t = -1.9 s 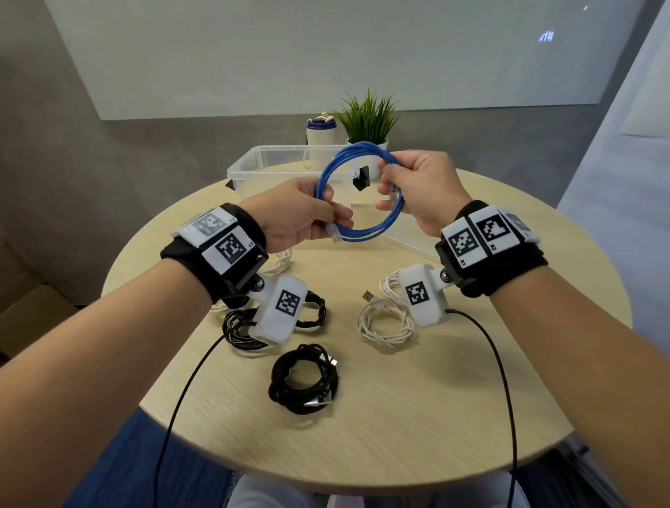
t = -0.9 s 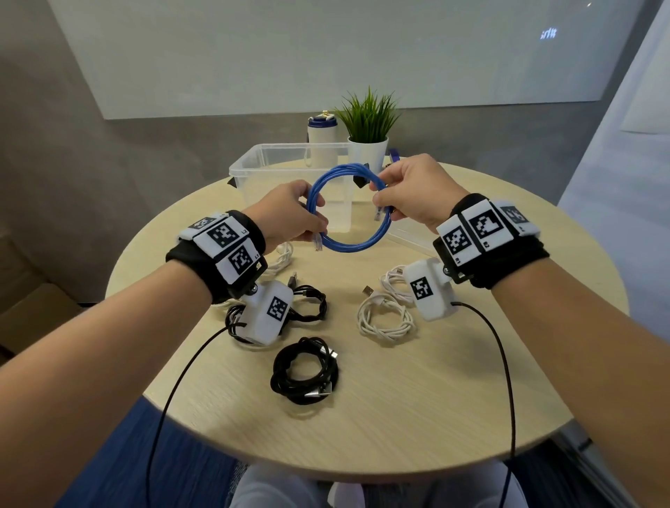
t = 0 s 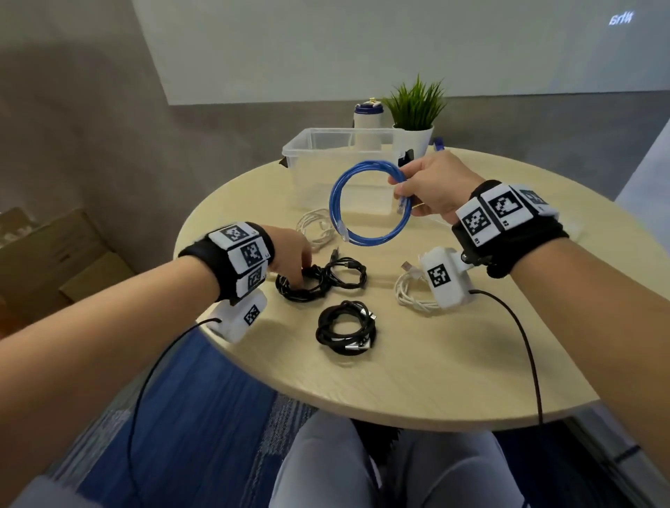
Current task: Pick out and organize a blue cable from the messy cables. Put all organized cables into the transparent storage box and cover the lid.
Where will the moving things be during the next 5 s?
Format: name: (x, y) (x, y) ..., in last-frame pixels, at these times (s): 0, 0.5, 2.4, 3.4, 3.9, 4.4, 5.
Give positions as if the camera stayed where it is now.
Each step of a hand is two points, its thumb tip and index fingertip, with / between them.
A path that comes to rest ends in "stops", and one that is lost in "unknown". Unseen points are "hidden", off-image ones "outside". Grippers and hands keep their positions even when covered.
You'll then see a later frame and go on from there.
coiled blue cable: (371, 203) (372, 153) (376, 189) (378, 188) stops
coiled black cable: (303, 284) (321, 174) (331, 227) (334, 213) stops
small thin black cable coil: (345, 273) (345, 273) (345, 273) (345, 273) (345, 273) (344, 267) (350, 130)
coiled off-white cable: hidden (271, 258) (271, 258) (271, 258) (271, 258) (276, 263) (303, 141)
left hand: (303, 284)/(302, 271) (315, 184)/(307, 177) (324, 223)/(321, 217) (322, 158)/(316, 164) (276, 223)/(263, 226) (262, 252)/(250, 256) (282, 135)/(284, 130)
right hand: (394, 190)/(385, 182) (397, 150)/(392, 146) (390, 164)/(400, 173) (375, 157)/(376, 165) (344, 224)/(346, 231) (354, 255)/(357, 254) (353, 126)/(354, 128)

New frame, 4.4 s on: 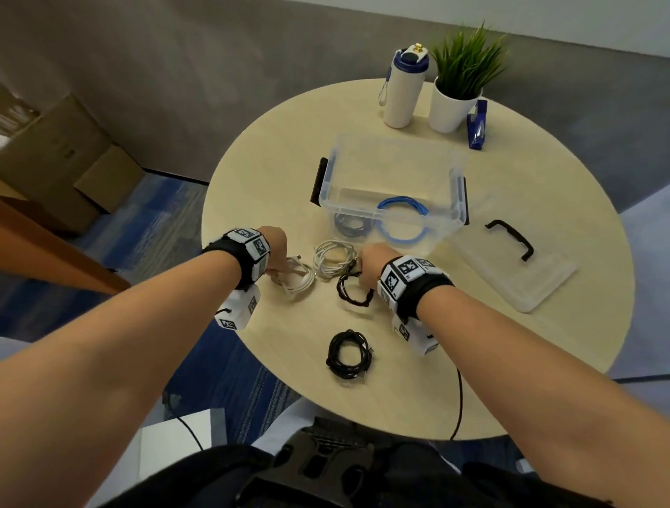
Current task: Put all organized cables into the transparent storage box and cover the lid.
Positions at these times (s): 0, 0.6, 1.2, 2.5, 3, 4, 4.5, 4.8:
small thin black cable coil: (355, 288) (381, 175) (403, 207) (407, 209) (407, 209) (407, 209) (407, 209) hidden
coiled off-white cable: (296, 277) (332, 168) (364, 194) (359, 198) (359, 198) (359, 198) hidden hidden
loosely coiled white cable: (335, 259) (335, 259) (335, 259) (335, 259) (349, 260) (383, 162) (367, 193) (366, 194)
small bright white cable coil: (436, 297) (436, 297) (436, 297) (436, 297) (419, 297) (414, 232) (412, 199) (401, 209)
left hand: (285, 265)/(275, 271) (311, 161)/(313, 158) (335, 200)/(332, 198) (375, 255)/(364, 262) (330, 284)/(333, 275) (371, 179)/(362, 173) (353, 210)/(340, 203) unknown
right hand: (365, 275)/(368, 278) (385, 168)/(386, 170) (407, 212)/(424, 201) (406, 259)/(407, 264) (432, 296)/(435, 292) (443, 231)/(429, 232) (421, 199)/(421, 206) (408, 214)/(411, 211)

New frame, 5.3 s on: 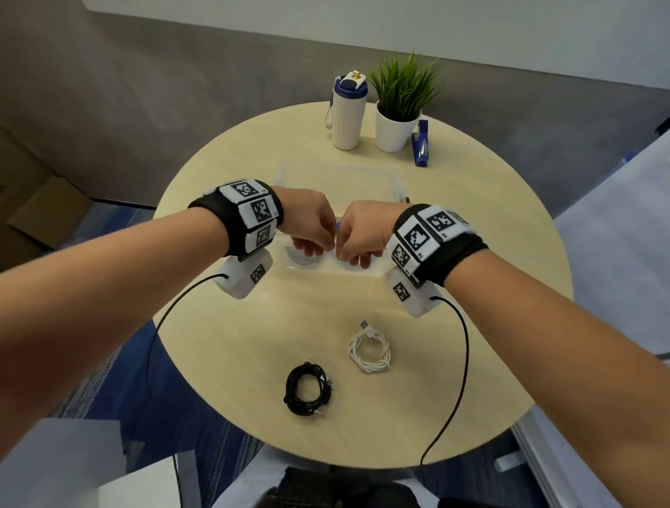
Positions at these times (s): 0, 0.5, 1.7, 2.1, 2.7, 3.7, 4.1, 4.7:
thick black cable coil: (308, 389) (308, 389) (331, 220) (315, 214) (320, 211) (308, 202) stops
coiled white USB cable: (370, 350) (370, 352) (376, 217) (359, 232) (353, 213) stops
clear lid with black handle: (460, 286) (460, 286) (460, 286) (460, 286) (460, 286) (463, 276) (463, 284) (471, 272)
left hand: (329, 245)/(321, 252) (312, 360)/(314, 336) (325, 210)/(321, 204) (301, 203)/(310, 208) (308, 223)/(294, 219) (365, 232)/(376, 227) (396, 278)/(388, 267) (411, 266)/(412, 262)
right hand: (345, 255)/(343, 258) (373, 344)/(363, 326) (379, 207)/(384, 203) (373, 230)/(380, 223) (368, 202)/(369, 206) (428, 312)/(421, 303) (450, 295)/(477, 284) (470, 273)/(495, 284)

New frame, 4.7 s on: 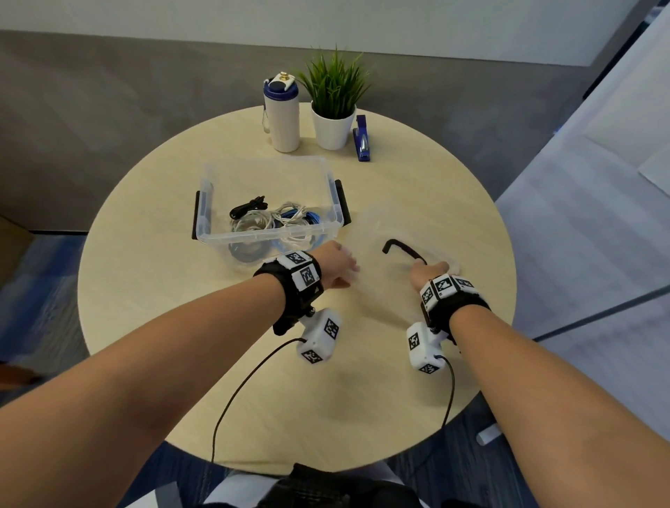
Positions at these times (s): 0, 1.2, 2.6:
clear lid with black handle: (400, 262) (263, 185) (256, 200)
left hand: (355, 262)/(356, 258) (209, 212)/(201, 215) (227, 216)/(206, 225)
right hand: (418, 260)/(444, 268) (339, 188)/(339, 186) (322, 182)/(333, 205)

